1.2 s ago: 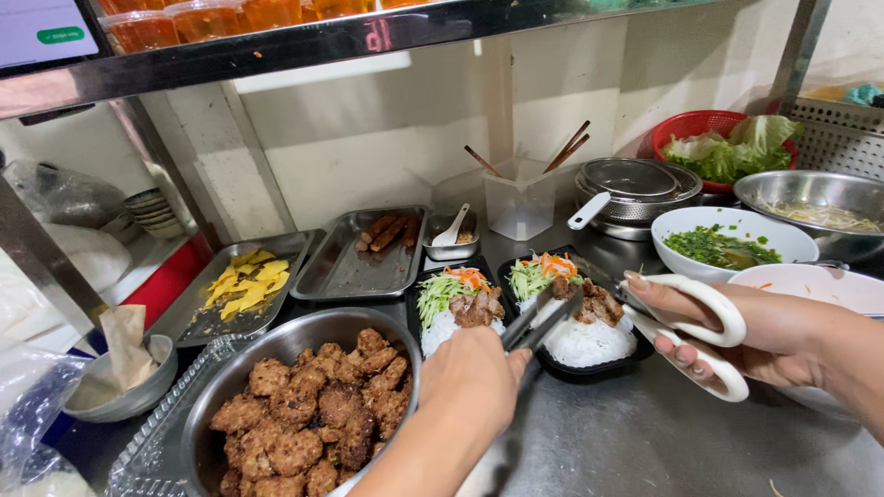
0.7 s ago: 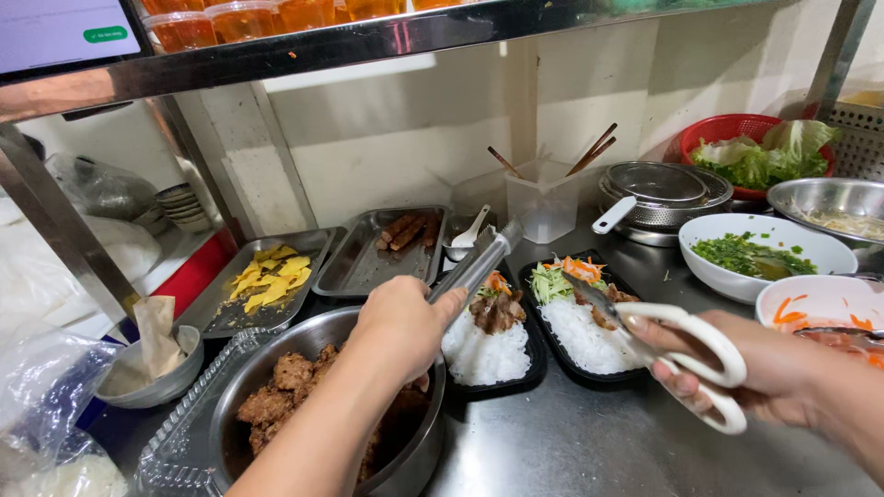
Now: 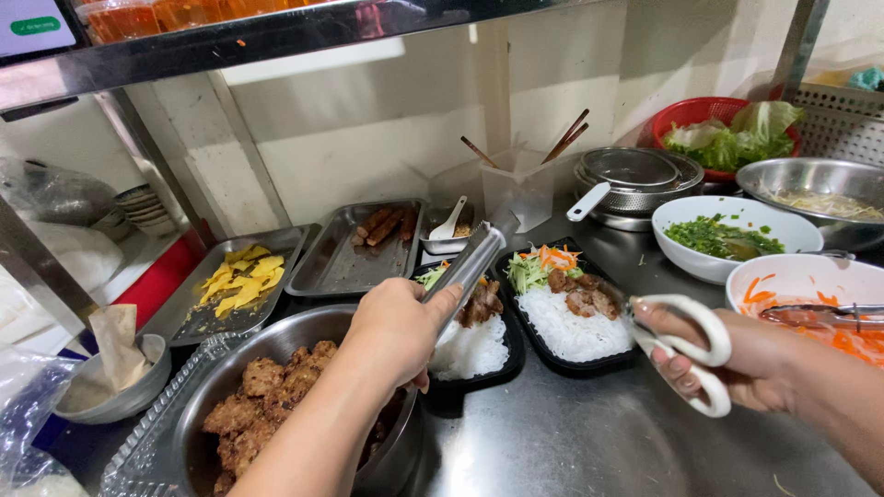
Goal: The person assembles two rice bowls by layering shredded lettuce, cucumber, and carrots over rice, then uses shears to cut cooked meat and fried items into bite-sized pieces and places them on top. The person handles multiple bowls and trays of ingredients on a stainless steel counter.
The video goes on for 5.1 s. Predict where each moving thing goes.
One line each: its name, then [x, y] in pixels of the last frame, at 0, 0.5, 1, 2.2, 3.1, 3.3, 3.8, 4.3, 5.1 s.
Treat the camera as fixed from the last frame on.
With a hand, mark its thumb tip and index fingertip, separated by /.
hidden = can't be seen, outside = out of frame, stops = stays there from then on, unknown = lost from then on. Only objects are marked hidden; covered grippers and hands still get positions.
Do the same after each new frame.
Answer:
metal tongs: [467, 268] [415, 266] [372, 280] [254, 335] [202, 355] [198, 352] [232, 344] [215, 394] [319, 278]
white-handled kitchen shears: [649, 331] [654, 299] [638, 321] [551, 314] [537, 305] [542, 299] [541, 303] [491, 297] [516, 310]
left hand: [460, 287]/[432, 332] [410, 276]/[379, 325] [371, 283]/[339, 331] [259, 310]/[250, 378] [202, 337]/[187, 408] [199, 331]/[183, 404] [233, 327]/[219, 398] [173, 441]/[139, 435] [269, 316]/[262, 271]
right hand: [644, 306]/[654, 343] [662, 280]/[659, 308] [653, 307]/[637, 326] [556, 337]/[558, 341] [550, 315]/[549, 331] [557, 310]/[553, 319] [538, 313]/[534, 326] [492, 312]/[502, 326] [537, 267]/[524, 339]

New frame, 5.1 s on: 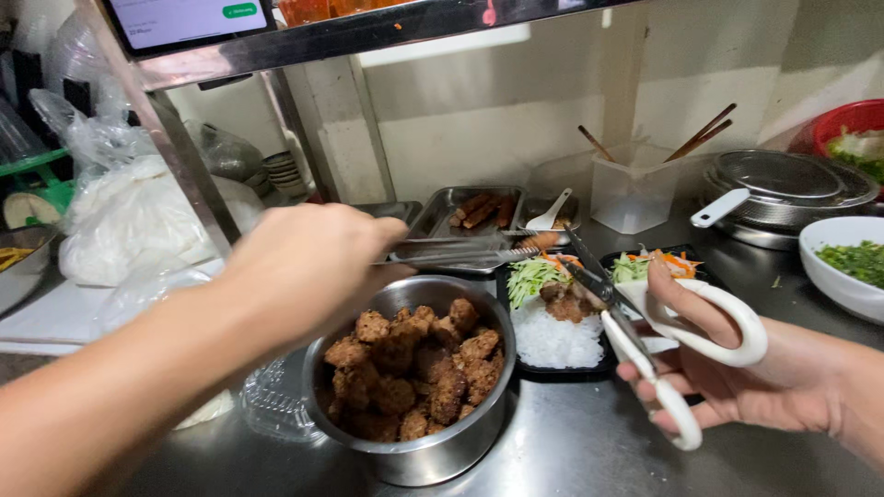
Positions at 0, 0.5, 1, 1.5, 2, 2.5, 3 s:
metal tongs: [439, 253] [487, 261] [481, 274] [534, 225] [621, 266] [646, 270] [625, 319]
white-handled kitchen shears: [624, 315] [624, 312] [618, 322] [778, 300] [789, 356] [781, 365] [800, 371]
small browned piece of meat: [543, 240] [565, 267] [557, 284] [625, 227] [701, 276] [723, 281] [732, 266]
left hand: [395, 279]/[391, 239] [460, 276]/[445, 261] [452, 278]/[442, 269] [502, 242]/[489, 217] [574, 268]/[578, 264] [600, 289]/[604, 280] [623, 301]/[621, 346]
right hand: [656, 274]/[628, 346] [638, 262]/[623, 347] [624, 292]/[621, 318] [822, 258]/[745, 306] [851, 318]/[792, 406] [788, 349]/[774, 409] [827, 372]/[791, 411]

